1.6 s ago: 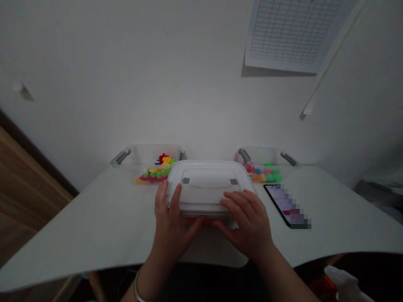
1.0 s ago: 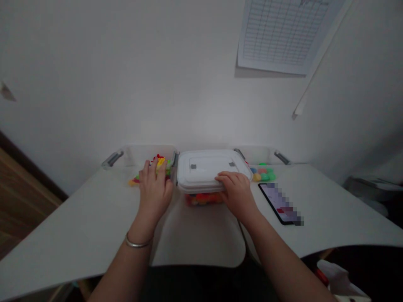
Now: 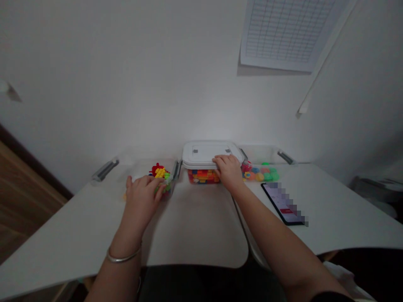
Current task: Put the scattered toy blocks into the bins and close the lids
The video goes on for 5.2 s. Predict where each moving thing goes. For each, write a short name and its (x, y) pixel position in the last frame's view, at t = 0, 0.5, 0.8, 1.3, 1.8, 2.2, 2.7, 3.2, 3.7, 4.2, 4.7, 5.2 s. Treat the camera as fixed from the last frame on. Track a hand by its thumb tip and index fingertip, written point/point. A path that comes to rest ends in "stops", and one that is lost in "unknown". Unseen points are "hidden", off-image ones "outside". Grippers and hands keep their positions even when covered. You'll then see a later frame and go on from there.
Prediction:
clear bin of building blocks: (140, 178) (140, 202) (162, 207) (199, 206) (203, 206) (202, 204) (201, 206) (201, 205) (201, 206) (204, 225) stops
white lid with gray handle: (212, 153) (211, 153) (211, 153) (211, 153) (211, 153) (211, 153) (211, 153) (211, 153) (210, 152) (208, 152) (197, 189) (205, 192)
white lid with gray handle: (208, 166) hidden hidden hidden hidden hidden hidden hidden (212, 154) stops
left hand: (162, 185)/(163, 183) (175, 213)/(179, 207) (199, 223)/(204, 217) (239, 236)/(246, 220) (169, 199)/(171, 185) (168, 201)/(173, 188) (170, 201)/(173, 189) (171, 203)/(174, 190) (172, 202)/(174, 190) (171, 201)/(152, 175) (155, 200)/(159, 187) (156, 193)/(147, 178)
right hand: (216, 169)/(212, 161) (227, 164)/(226, 161) (229, 164)/(227, 164) (230, 164)/(226, 164) (227, 210)/(220, 205) (209, 208)/(196, 200) (221, 170)/(215, 168) (227, 163)/(225, 165) (228, 162)/(226, 163) (235, 172)/(229, 172) (233, 209)/(229, 201) (247, 186)/(245, 171)

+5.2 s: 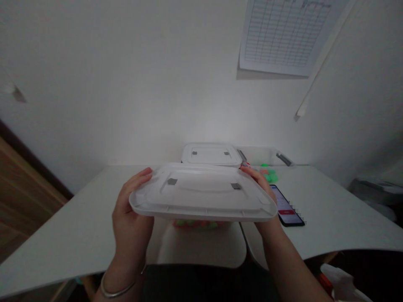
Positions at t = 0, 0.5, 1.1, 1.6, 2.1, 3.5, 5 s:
white lid with gray handle: (203, 190) (207, 163) (207, 188) (204, 190) (206, 193) stops
left hand: (157, 190)/(149, 176) (167, 187)/(150, 161) (170, 192)/(168, 181) (167, 191)/(166, 182) (166, 193)/(166, 187) (166, 194)/(167, 177) (183, 202)/(183, 187)
right hand: (244, 185)/(242, 171) (248, 175)/(250, 168) (242, 189)/(243, 183) (237, 191)/(239, 185) (241, 192)/(240, 185) (239, 192)/(237, 174) (242, 194)/(238, 175)

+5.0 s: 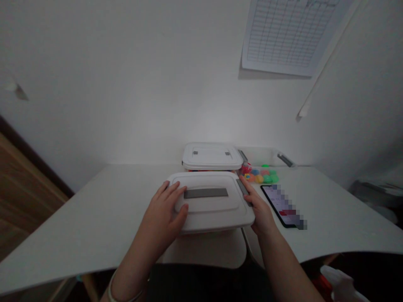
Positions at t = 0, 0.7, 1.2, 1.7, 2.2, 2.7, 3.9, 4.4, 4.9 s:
clear bin of building blocks: (207, 230) (157, 227) (132, 220) (135, 194) (148, 175) stops
clear bin of round toy beads: (263, 166) (263, 166) (263, 166) (263, 166) (263, 166) (263, 166) (271, 165) (276, 196) (226, 201)
white lid with gray handle: (207, 195) (168, 192) (140, 188) (141, 171) (150, 158) stops
left hand: (184, 203)/(185, 188) (204, 209)/(206, 197) (173, 200)/(174, 188) (167, 179)/(170, 173) (170, 166)/(173, 163) (174, 166)/(174, 158) (180, 185)/(183, 168) (181, 183)/(184, 168) (173, 187)/(184, 170)
right hand: (244, 196)/(239, 176) (211, 195)/(212, 178) (222, 193)/(224, 177) (223, 195)/(225, 178) (229, 190)/(232, 174) (244, 181)/(249, 166) (266, 173)/(260, 170) (259, 208)/(243, 204) (206, 222)/(196, 218)

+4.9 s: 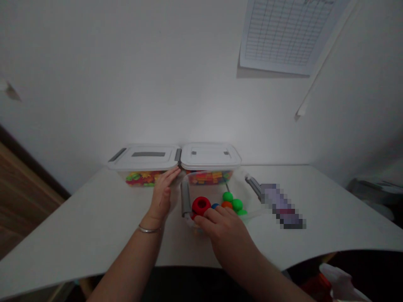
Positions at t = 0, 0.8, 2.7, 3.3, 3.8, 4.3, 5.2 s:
clear bin of round toy beads: (224, 202) (199, 208) stops
white lid with gray handle: (210, 154) (210, 154) (209, 155) (215, 156) (192, 179) (187, 187) (198, 177)
left hand: (169, 188)/(181, 170) (172, 186)/(182, 179) (156, 182)/(168, 178) (160, 182)/(164, 174) (146, 173)/(149, 166) (144, 184)/(146, 178) (153, 191)/(148, 175)
right hand: (203, 224)/(193, 220) (245, 183)/(245, 172) (241, 171)/(237, 159) (249, 167)/(244, 166) (244, 194)/(240, 196) (241, 187)/(244, 172) (233, 172)/(236, 163)

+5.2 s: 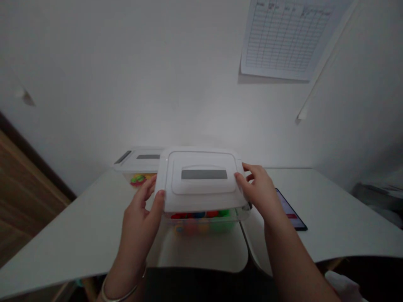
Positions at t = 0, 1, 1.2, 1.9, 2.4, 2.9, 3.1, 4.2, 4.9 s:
clear bin of round toy beads: (203, 221) (203, 221) (203, 221) (206, 229) (206, 230) (206, 230) (205, 230) (208, 229) (210, 228)
white lid with gray handle: (203, 177) (206, 194) (205, 195) (206, 195) (207, 196) (207, 196) (207, 196) (209, 195) (213, 194)
left hand: (162, 189)/(157, 175) (167, 198)/(163, 194) (165, 197)/(162, 182) (169, 195)/(166, 179) (170, 195)/(168, 177) (174, 192)/(169, 176) (174, 194)/(170, 175) (174, 193)/(173, 178) (173, 190)/(177, 179)
right hand: (237, 173)/(239, 165) (240, 191)/(239, 184) (239, 191)/(239, 184) (240, 193)/(241, 180) (241, 195)/(239, 177) (241, 195)/(236, 174) (241, 195)/(236, 175) (241, 192)/(239, 177) (214, 221)/(203, 212)

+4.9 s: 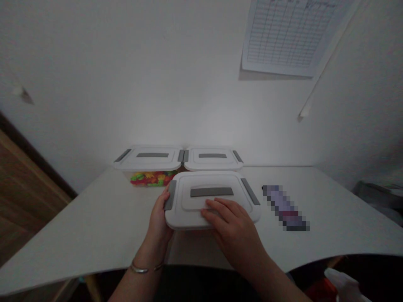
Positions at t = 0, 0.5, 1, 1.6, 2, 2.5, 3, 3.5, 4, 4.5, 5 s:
clear bin of round toy beads: (208, 230) (216, 228) (229, 221) (272, 176) (270, 171) (262, 173) stops
white lid with gray handle: (212, 195) (221, 193) (232, 193) (284, 156) (280, 155) (265, 157) stops
left hand: (171, 190)/(176, 179) (175, 181)/(173, 168) (177, 177)/(173, 164) (174, 181)/(168, 165) (174, 182)/(167, 165) (175, 181)/(169, 166) (177, 182)/(169, 165) (190, 187)/(191, 170) (197, 204)/(201, 190) unknown
right hand: (212, 222)/(202, 213) (228, 217)/(219, 216) (248, 218)/(236, 221) (297, 182)/(291, 178) (290, 173)/(286, 169) (274, 170)/(269, 167) (267, 172)/(268, 165) (242, 202)/(243, 187) (242, 215)/(238, 204) (282, 218)/(295, 214) (281, 219)/(294, 217)

